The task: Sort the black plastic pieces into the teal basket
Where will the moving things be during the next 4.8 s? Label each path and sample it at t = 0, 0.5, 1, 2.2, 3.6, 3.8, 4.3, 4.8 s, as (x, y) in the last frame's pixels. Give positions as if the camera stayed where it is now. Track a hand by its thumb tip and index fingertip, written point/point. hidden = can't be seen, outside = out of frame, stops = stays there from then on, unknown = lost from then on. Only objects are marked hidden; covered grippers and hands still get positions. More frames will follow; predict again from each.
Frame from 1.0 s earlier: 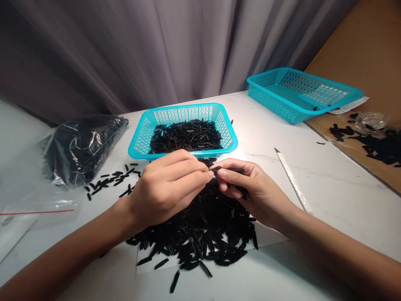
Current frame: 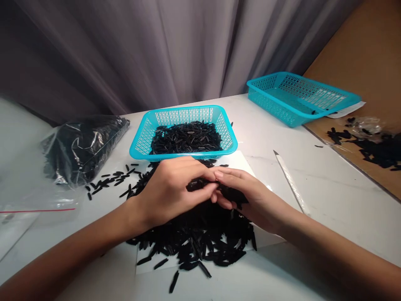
small black plastic piece: (214, 170) (214, 169) (213, 170) (212, 167) (206, 176) (211, 175) (210, 172) (213, 170)
left hand: (214, 185)/(216, 185) (212, 174)/(211, 170) (210, 171)/(210, 168) (201, 160)/(203, 159) (206, 178)/(204, 177) (211, 178)/(208, 175) (212, 176)/(207, 169) (215, 174)/(210, 168)
right hand: (212, 170)/(212, 189) (214, 173)/(217, 180) (215, 171)/(216, 172) (215, 171)/(216, 166) (208, 176)/(207, 182) (212, 173)/(213, 182) (212, 175)/(212, 174) (215, 172)/(216, 171)

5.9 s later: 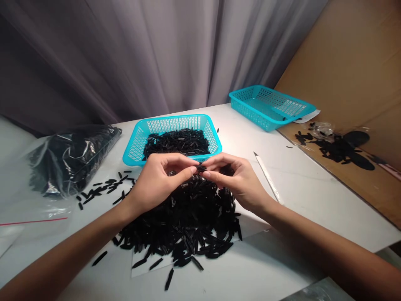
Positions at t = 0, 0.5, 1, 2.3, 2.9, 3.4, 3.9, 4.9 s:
small black plastic piece: (200, 169) (203, 167) (203, 166) hidden hidden hidden (185, 237) hidden

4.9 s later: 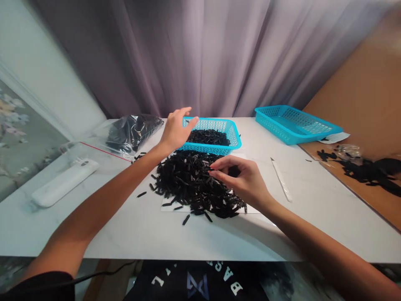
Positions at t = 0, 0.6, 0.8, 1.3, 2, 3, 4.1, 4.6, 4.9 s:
pile of black plastic pieces: (195, 184) (195, 184) (195, 184) (195, 184) (195, 184) (195, 184) (195, 184) (201, 185) (206, 184)
left hand: (197, 123)/(196, 113) (214, 169)/(213, 165) (215, 170)/(211, 166) (215, 172)/(216, 168) (211, 166)/(216, 169) (204, 167)/(209, 172) (195, 161)/(194, 148) (181, 190)/(188, 151) (153, 173)/(147, 149)
right hand: (210, 171)/(212, 169) (216, 170)/(219, 167) (216, 171)/(220, 167) (220, 171)/(222, 171) (218, 175)/(220, 172) (219, 172)/(221, 170) (210, 132)/(210, 142) (213, 190)/(205, 163) (236, 201)/(230, 162)

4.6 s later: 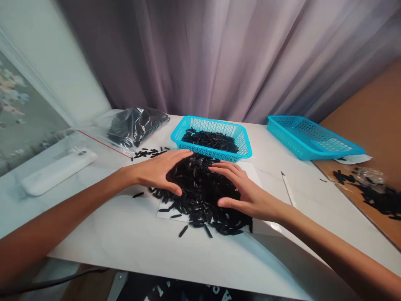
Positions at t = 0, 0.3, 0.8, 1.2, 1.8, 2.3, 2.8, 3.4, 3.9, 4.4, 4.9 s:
pile of black plastic pieces: (202, 191) (204, 188) (203, 190) (207, 190) (206, 190) (204, 190) (201, 192) (197, 188) (197, 183) (200, 184) (194, 195)
left hand: (181, 195)/(193, 153) (152, 172)/(149, 145) (155, 165)/(159, 149) (133, 149)/(136, 137) (158, 157)/(158, 144) (162, 151)/(165, 141) (171, 172)/(175, 147) (168, 210)/(178, 156) (187, 208)/(189, 158) (186, 181)/(186, 165) (170, 194)/(176, 149)
right hand: (217, 201)/(210, 170) (239, 215)/(237, 171) (231, 194)/(228, 166) (235, 190)/(230, 167) (232, 187)/(226, 170) (232, 189)/(226, 170) (224, 213)/(224, 166) (215, 222)/(216, 174) (204, 203)/(207, 165) (210, 192)/(211, 157) (176, 192)/(179, 162)

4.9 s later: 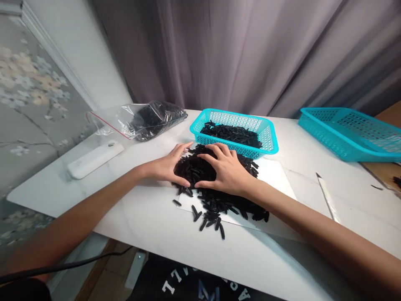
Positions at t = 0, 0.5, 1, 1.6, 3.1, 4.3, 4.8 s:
pile of black plastic pieces: (213, 191) (219, 188) (222, 186) stops
small bunch of black plastic pieces: hidden (214, 161) (224, 146) (228, 140) (235, 135) stops
left hand: (189, 187)/(195, 143) (196, 175)/(201, 148) (219, 157)/(223, 140) (225, 139)/(229, 137) (229, 138)/(231, 133) (232, 135)/(235, 134) (231, 133)/(231, 133)
right hand: (195, 186)/(197, 156) (208, 164)/(207, 157) (216, 147)/(211, 147) (230, 148)/(226, 145) (237, 134)/(232, 138) (240, 130)/(236, 140) (241, 130)/(238, 138)

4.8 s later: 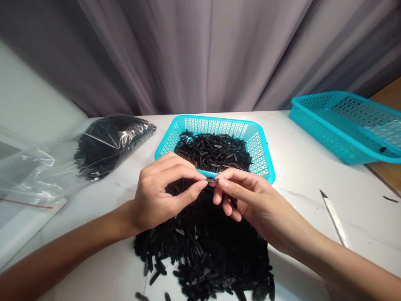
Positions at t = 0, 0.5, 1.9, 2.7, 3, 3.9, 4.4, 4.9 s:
small bunch of black plastic pieces: (212, 181) (231, 200) (214, 182) (241, 174) (225, 198) (228, 210) (210, 189) (210, 188)
left hand: (203, 180)/(204, 181) (197, 165)/(195, 172) (209, 183)/(210, 178) (208, 186)/(211, 171) (214, 203)/(222, 181) (198, 199)/(219, 194) (199, 193)/(208, 189) (204, 192)/(205, 185)
right hand: (217, 178)/(215, 189) (217, 178)/(213, 189) (218, 179)/(219, 192) (250, 149)/(225, 154) (240, 160)/(209, 167) (212, 189)/(207, 199) (213, 186)/(215, 201) (214, 195)/(214, 197)

